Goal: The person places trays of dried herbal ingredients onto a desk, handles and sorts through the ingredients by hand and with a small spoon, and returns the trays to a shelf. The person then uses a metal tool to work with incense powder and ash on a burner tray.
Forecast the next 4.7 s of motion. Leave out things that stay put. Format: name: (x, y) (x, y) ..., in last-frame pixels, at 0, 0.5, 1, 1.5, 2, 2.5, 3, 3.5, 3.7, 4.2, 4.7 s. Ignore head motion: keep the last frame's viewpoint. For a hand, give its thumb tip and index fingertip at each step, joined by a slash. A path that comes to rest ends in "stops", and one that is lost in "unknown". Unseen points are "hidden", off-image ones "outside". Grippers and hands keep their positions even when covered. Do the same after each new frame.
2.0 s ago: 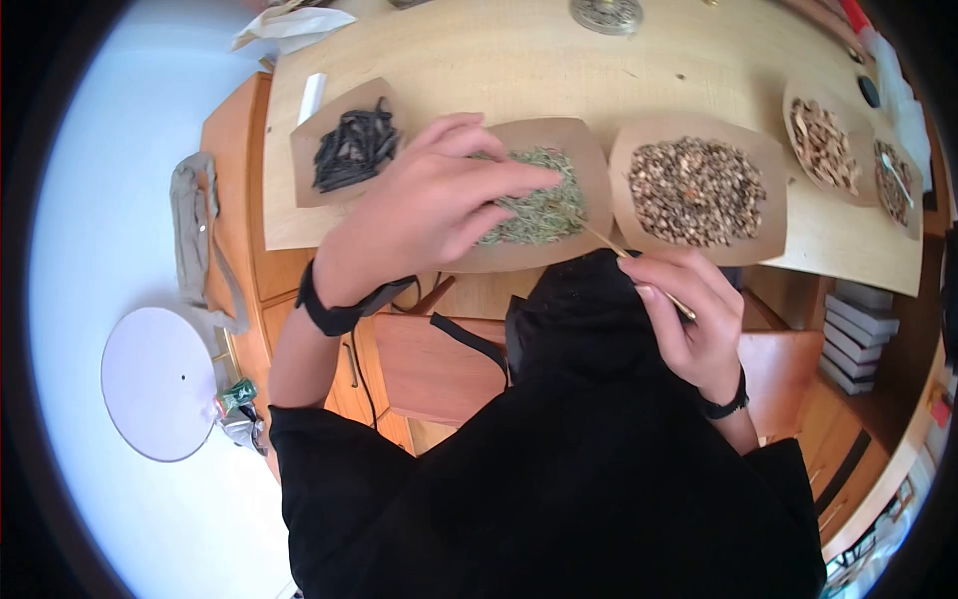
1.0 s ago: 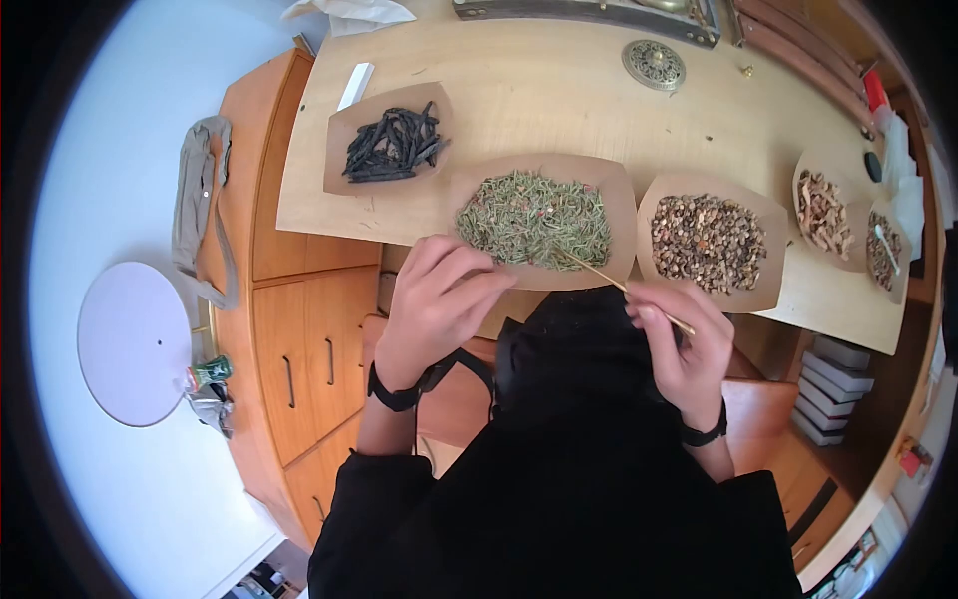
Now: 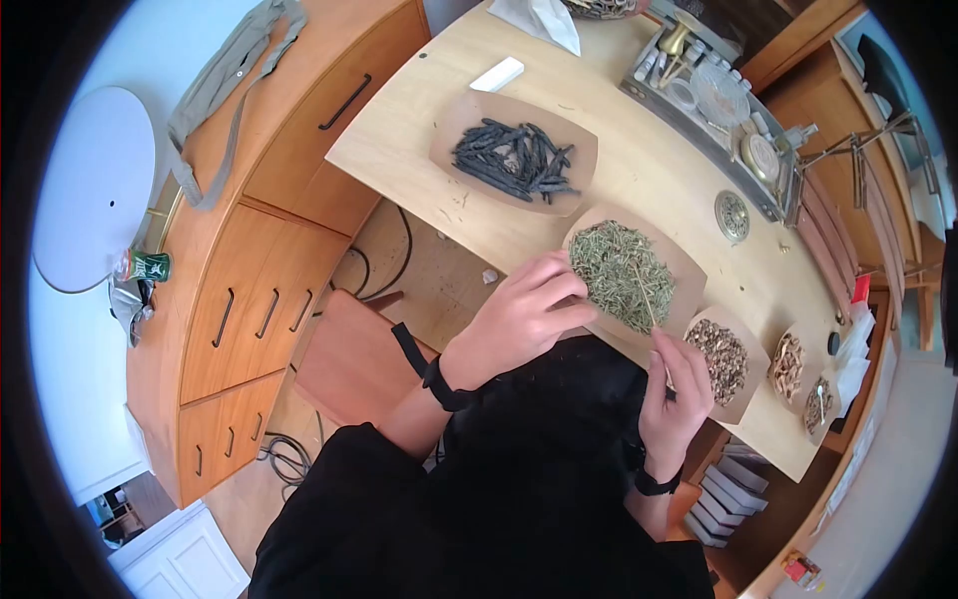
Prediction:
long thin brass spoon: (653, 317) (653, 284) stops
black dried herb stick: hidden hidden (493, 136) (510, 162) (559, 352) (575, 353) (519, 157) hidden hidden hidden hidden
handful of diced brown herb: hidden hidden hidden hidden hidden hidden hidden hidden hidden (728, 356) (755, 361)
left hand: (569, 314)/(586, 311) (578, 304)/(595, 295) (503, 145)/(501, 129) (515, 173)/(522, 154) (527, 340)/(541, 324) (546, 339)/(540, 325) (521, 155)/(537, 140) (623, 334)/(649, 324) (642, 343)/(669, 333) (679, 377)/(699, 374) (686, 386)/(712, 344)
right hand: (658, 353)/(658, 330) (665, 323)/(664, 301) (649, 376)/(657, 359) (635, 372)/(647, 351) (586, 376)/(603, 355) (605, 387)/(621, 369) (691, 427)/(703, 415) (720, 408)/(731, 404) (734, 399)/(757, 380) (718, 362)/(737, 334) (757, 351)/(752, 336)

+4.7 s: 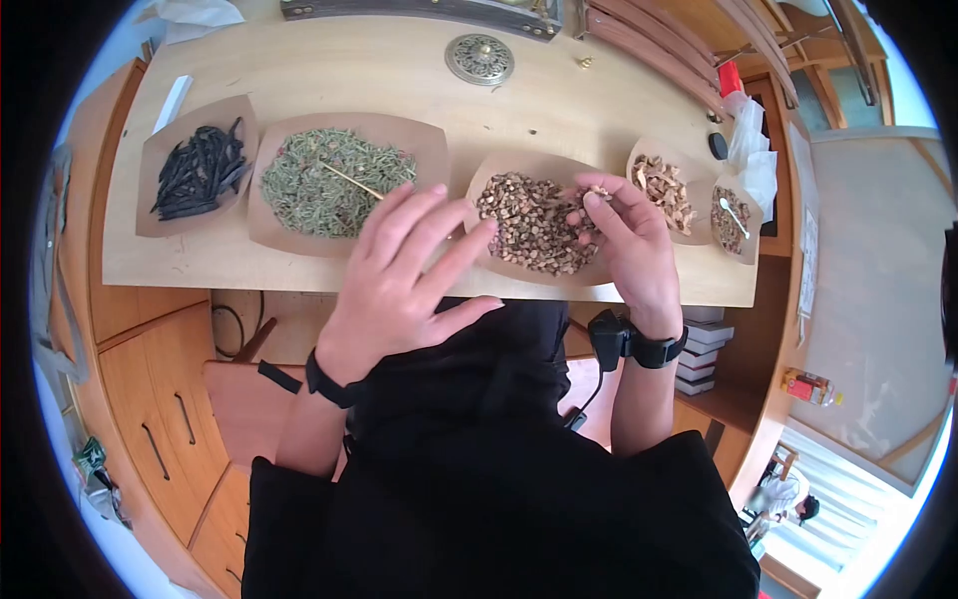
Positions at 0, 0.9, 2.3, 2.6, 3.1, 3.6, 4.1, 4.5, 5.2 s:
handful of diced brown herb: hidden hidden hidden hidden hidden hidden (536, 226) (551, 222) (625, 176)
left hand: (492, 294)/(489, 229) (470, 321)/(451, 215) (468, 262)/(477, 234) (457, 251)/(478, 244) (459, 257)/(474, 250) stops
right hand: (588, 198)/(574, 182) (629, 197)/(564, 186) (645, 209)/(577, 168) (547, 258)/(530, 183) (533, 246)/(503, 213) (540, 267)/(492, 226) (530, 255)/(514, 218) (518, 236)/(536, 221) (617, 132)/(623, 174)

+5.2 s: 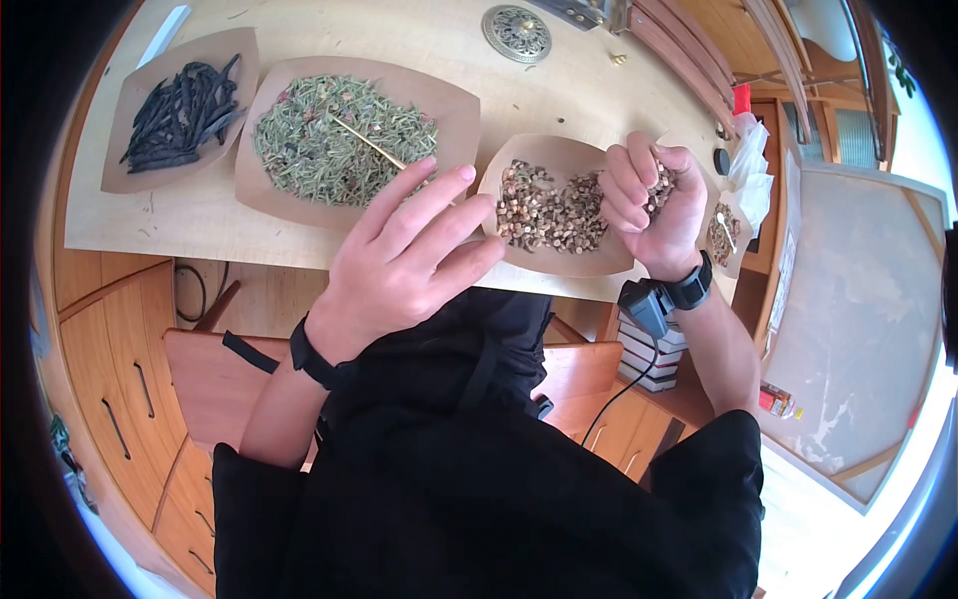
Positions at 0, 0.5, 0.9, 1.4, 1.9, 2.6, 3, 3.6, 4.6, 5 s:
handful of diced brown herb: (659, 186) (655, 206) (677, 194) (671, 185) (664, 188) (654, 195) (653, 194) (646, 194) hidden hidden
right hand: (659, 141)/(657, 184) (688, 143)/(678, 192) (711, 130)/(702, 176) (712, 138)/(691, 115) (716, 143)/(673, 99) (710, 157)/(648, 91) (722, 151)/(642, 89) (747, 158)/(640, 82) (625, 277)/(558, 144) (676, 211)/(686, 168)

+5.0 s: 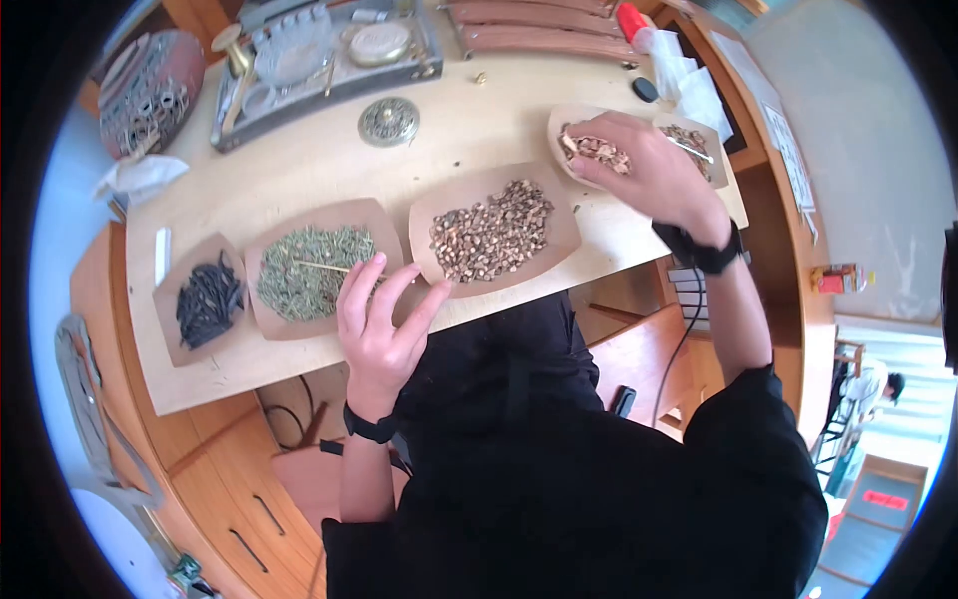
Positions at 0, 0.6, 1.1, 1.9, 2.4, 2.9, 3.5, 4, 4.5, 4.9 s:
handful of tan herb slices: (599, 151) (612, 152) (649, 109) (640, 142) hidden hidden hidden hidden hidden hidden
small white spoon: (687, 148) (687, 148) (687, 148) (687, 148) (687, 148) (686, 148) (673, 136) (622, 161) stops
left hand: (425, 299)/(442, 287) (428, 295)/(441, 286) (423, 294)/(441, 285) (407, 297)/(425, 273) (416, 297)/(422, 266) (323, 350)/(296, 322) (325, 335)/(312, 304) (329, 317)/(317, 286) (335, 319)/(326, 290) (358, 307)/(353, 275)
right hand: (578, 176)/(570, 131) (608, 159)/(599, 137) (647, 111)/(629, 98) (648, 155)/(640, 138) (686, 171)/(692, 134) (681, 167)/(682, 140) (673, 139)/(669, 131) (685, 146)/(699, 150) (660, 161)/(685, 151) (679, 167)/(684, 153)

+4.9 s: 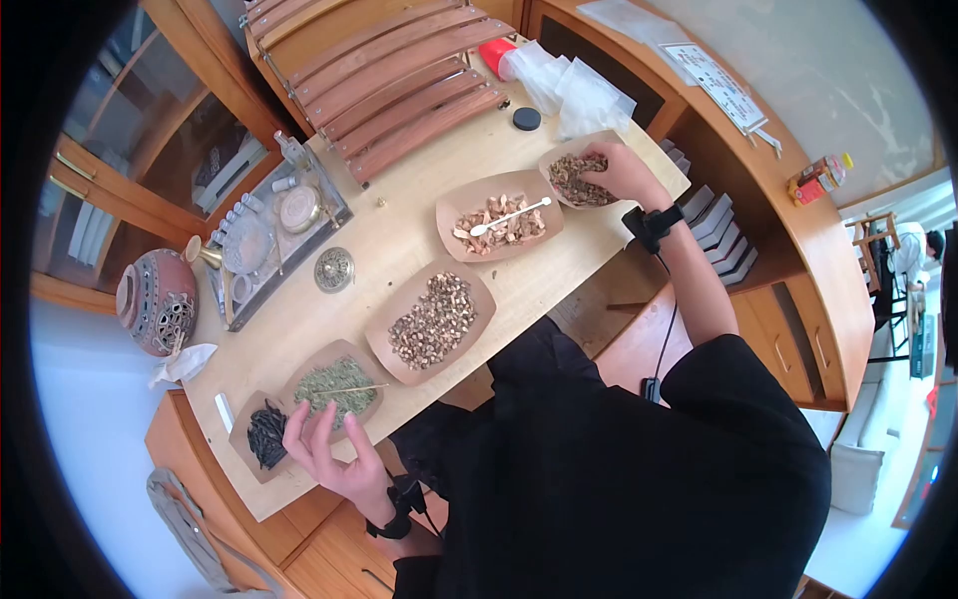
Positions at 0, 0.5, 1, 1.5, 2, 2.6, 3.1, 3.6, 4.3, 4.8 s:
pinch of mixed dried herbs: (594, 162) (606, 151) (609, 160) (604, 148) (601, 146) (596, 155) (595, 167) (602, 151) (609, 146) (601, 154)
left hand: (343, 419)/(329, 405) (343, 418)/(331, 405) (343, 423)/(331, 409) (350, 421)/(340, 407) (352, 425)/(342, 411) (355, 419)/(347, 407) stops
right hand: (582, 177)/(583, 158) (593, 159)/(585, 152) (601, 150)/(587, 147) (605, 149)/(588, 144) (596, 140)/(590, 140) (596, 155)/(589, 148) (598, 184)/(578, 161) (599, 158)/(592, 152) (606, 136)/(596, 133) (600, 147)/(596, 148)

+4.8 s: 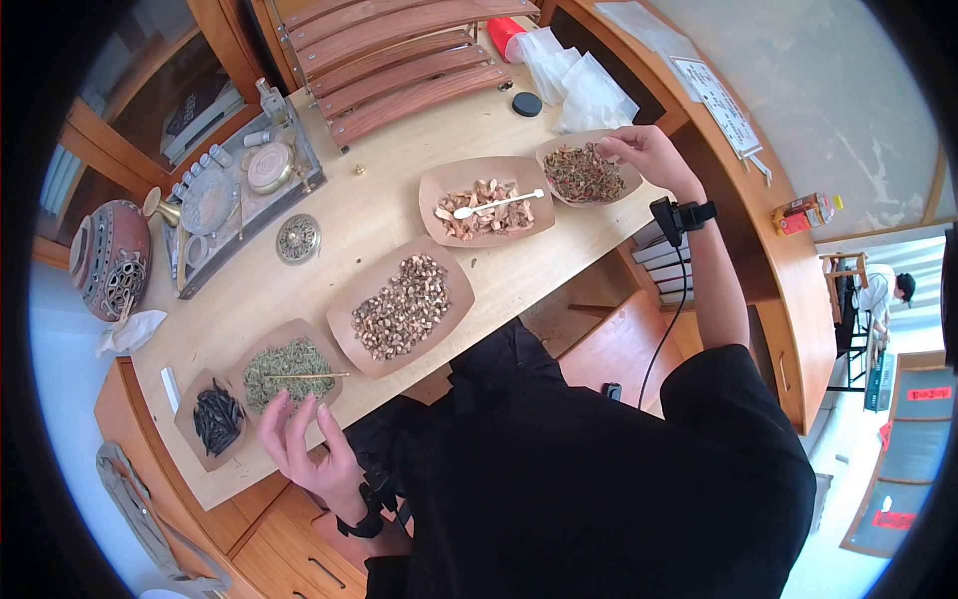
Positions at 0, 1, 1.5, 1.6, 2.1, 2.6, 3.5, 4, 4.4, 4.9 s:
pinch of mixed dried herbs: (603, 153) (605, 161) (589, 170) (583, 171) (604, 163) (607, 166) (603, 149) (599, 151) (596, 164) (598, 163)
right hand: (604, 146)/(598, 146) (604, 169)/(599, 158) (582, 178)/(573, 153) (577, 182)/(567, 155) (606, 175)/(594, 156) (607, 183)/(591, 156) (603, 157)/(594, 146) (598, 149)/(593, 146) (589, 175)/(581, 152) (594, 176)/(582, 156)

